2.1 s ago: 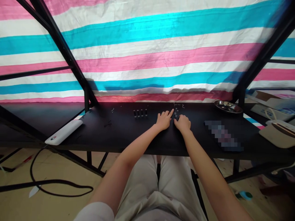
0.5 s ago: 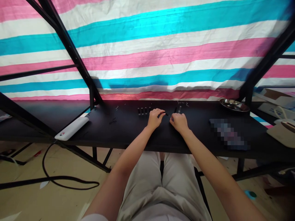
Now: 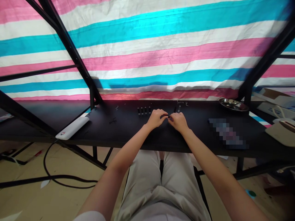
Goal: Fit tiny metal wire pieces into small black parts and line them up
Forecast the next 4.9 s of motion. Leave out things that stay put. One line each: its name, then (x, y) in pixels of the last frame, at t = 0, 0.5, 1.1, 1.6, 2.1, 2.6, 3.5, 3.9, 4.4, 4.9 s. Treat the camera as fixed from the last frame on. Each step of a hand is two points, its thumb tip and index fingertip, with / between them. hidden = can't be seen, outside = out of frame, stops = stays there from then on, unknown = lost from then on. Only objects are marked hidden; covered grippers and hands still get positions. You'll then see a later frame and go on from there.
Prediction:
small black tube part: (166, 115) (156, 106) (154, 109) stops
small black tube part: (175, 109) (175, 109) (175, 109) (175, 109) (175, 109) (174, 110) (163, 112) (164, 113) (164, 110) (157, 110)
left hand: (168, 117)/(168, 116) (155, 104)/(158, 105) (153, 107)/(155, 108) (153, 110)/(155, 108) (172, 110)/(176, 103) (173, 110)/(174, 109) (161, 112)/(162, 110) (163, 115)/(164, 113) (156, 109)/(157, 108) (152, 108)/(154, 109)
right hand: (169, 118)/(170, 120) (168, 118)/(168, 118) (169, 117)/(169, 119) (169, 117)/(169, 118) (178, 115)/(181, 114) (176, 111)/(179, 111) (168, 115)/(168, 116) (166, 116)/(165, 113) (164, 113)/(165, 113) (156, 113)/(157, 112)

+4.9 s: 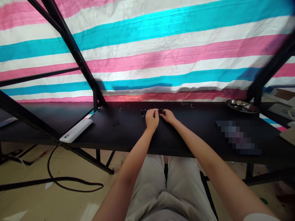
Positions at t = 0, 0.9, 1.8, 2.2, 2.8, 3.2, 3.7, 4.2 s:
small black tube part: (161, 112) (161, 112) (161, 112) (161, 112) (161, 112) (162, 112) (162, 112) (168, 118)
left hand: (157, 110)/(159, 111) (170, 128)/(173, 122) unknown
right hand: (160, 115)/(161, 114) (174, 126)/(174, 120) (174, 126)/(174, 120) (174, 126)/(174, 120) (169, 123)/(168, 119) (161, 116)/(162, 114) (161, 115)/(162, 115) (170, 119)/(169, 118)

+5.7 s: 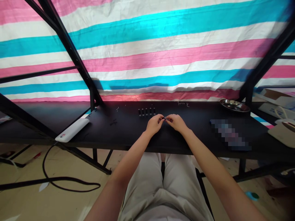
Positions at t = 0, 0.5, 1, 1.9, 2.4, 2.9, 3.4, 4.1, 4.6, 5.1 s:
small black tube part: (154, 111) (154, 111) (154, 111) (154, 111) (154, 111) (154, 111) (154, 111) (154, 110) (159, 111) (165, 112)
small black tube part: (165, 118) (170, 113) (178, 109) stops
left hand: (163, 120)/(164, 118) (162, 120)/(163, 116) (162, 121)/(165, 120) (162, 122)/(165, 121) (162, 122)/(164, 121) (162, 122)/(164, 121) (162, 122)/(164, 121) (153, 113)/(153, 108) (156, 112)/(154, 107) (162, 111)/(164, 111)
right hand: (166, 121)/(166, 120) (169, 116)/(171, 117) (176, 111)/(178, 112) (180, 114)/(181, 113) (179, 113)/(180, 113) (180, 113)/(181, 113) (181, 113)/(181, 113) (174, 112)/(176, 115) (170, 118)/(170, 119) (171, 115)/(169, 115)

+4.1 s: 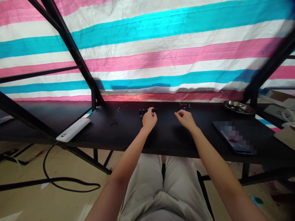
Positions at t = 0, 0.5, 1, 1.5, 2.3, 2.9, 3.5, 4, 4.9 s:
small black tube part: (155, 111) (160, 112) (166, 114) (168, 117) (167, 115) (165, 118) (169, 121) (181, 113) (179, 112)
left hand: (155, 114)/(154, 108) (157, 113)/(156, 108) (164, 112)/(165, 112) (167, 115)/(167, 113) (164, 111)/(164, 115) (164, 112)/(163, 114) (168, 117)/(167, 119) (164, 117)/(165, 119) (165, 119)/(166, 120)
right hand: (176, 113)/(177, 116) (171, 119)/(172, 121) (172, 116)/(171, 117) (173, 115)/(173, 119) (173, 117)/(171, 117) (170, 121)/(169, 119) (168, 121)/(168, 121) (179, 115)/(180, 117) (179, 114)/(180, 115)

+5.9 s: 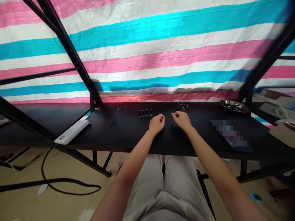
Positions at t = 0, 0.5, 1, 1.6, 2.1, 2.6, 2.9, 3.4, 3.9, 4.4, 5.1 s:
small black tube part: (151, 112) (151, 112) (165, 115) (165, 115) (164, 116) (164, 116) (164, 116) (158, 116) (167, 121) (179, 113) (177, 114)
small silver metal pin: hidden hidden (168, 116) (169, 116) (168, 116) (167, 116) (167, 116) (166, 117) (169, 121) (175, 119) (181, 116)
left hand: (164, 118)/(165, 118) (154, 115)/(152, 109) (162, 115)/(163, 114) (163, 116)/(163, 115) (161, 115)/(161, 118) (160, 114)/(160, 119) (159, 114)/(159, 120) (159, 113)/(159, 117) (167, 122)/(167, 121) (164, 120)/(165, 121) (164, 121)/(165, 122)
right hand: (173, 114)/(174, 118) (167, 120)/(169, 124) (170, 116)/(168, 117) (171, 117)/(170, 118) (170, 117)/(168, 118) (169, 118)/(168, 118) (169, 118)/(168, 116) (169, 119)/(168, 118) (168, 122)/(167, 123) (179, 115)/(180, 117) (181, 117)/(182, 117)

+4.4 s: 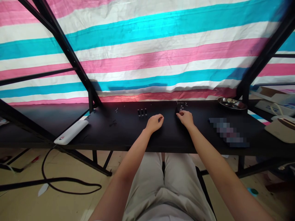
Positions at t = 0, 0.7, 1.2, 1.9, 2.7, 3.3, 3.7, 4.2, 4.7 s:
small black tube part: (146, 112) (146, 112) (146, 112) (145, 111) (154, 116) (155, 116) (157, 116) (163, 115) (164, 115)
small silver metal pin: (173, 117) (180, 114) (179, 116) (177, 118) (183, 119) (181, 116) hidden hidden hidden
left hand: (163, 119)/(164, 120) (163, 119)/(164, 121) (163, 119)/(164, 121) (150, 115)/(145, 107) (153, 113)/(153, 114) (154, 114)/(155, 114) (156, 114)/(156, 114) (161, 113)/(159, 113) (161, 113)/(160, 113)
right hand: (177, 114)/(178, 115) (179, 115)/(180, 115) (179, 116)/(182, 116) (180, 113)/(187, 111) (184, 121)/(183, 120) (181, 116)/(182, 116) (176, 118)/(178, 120) (167, 115)/(167, 119) (168, 116)/(167, 119)

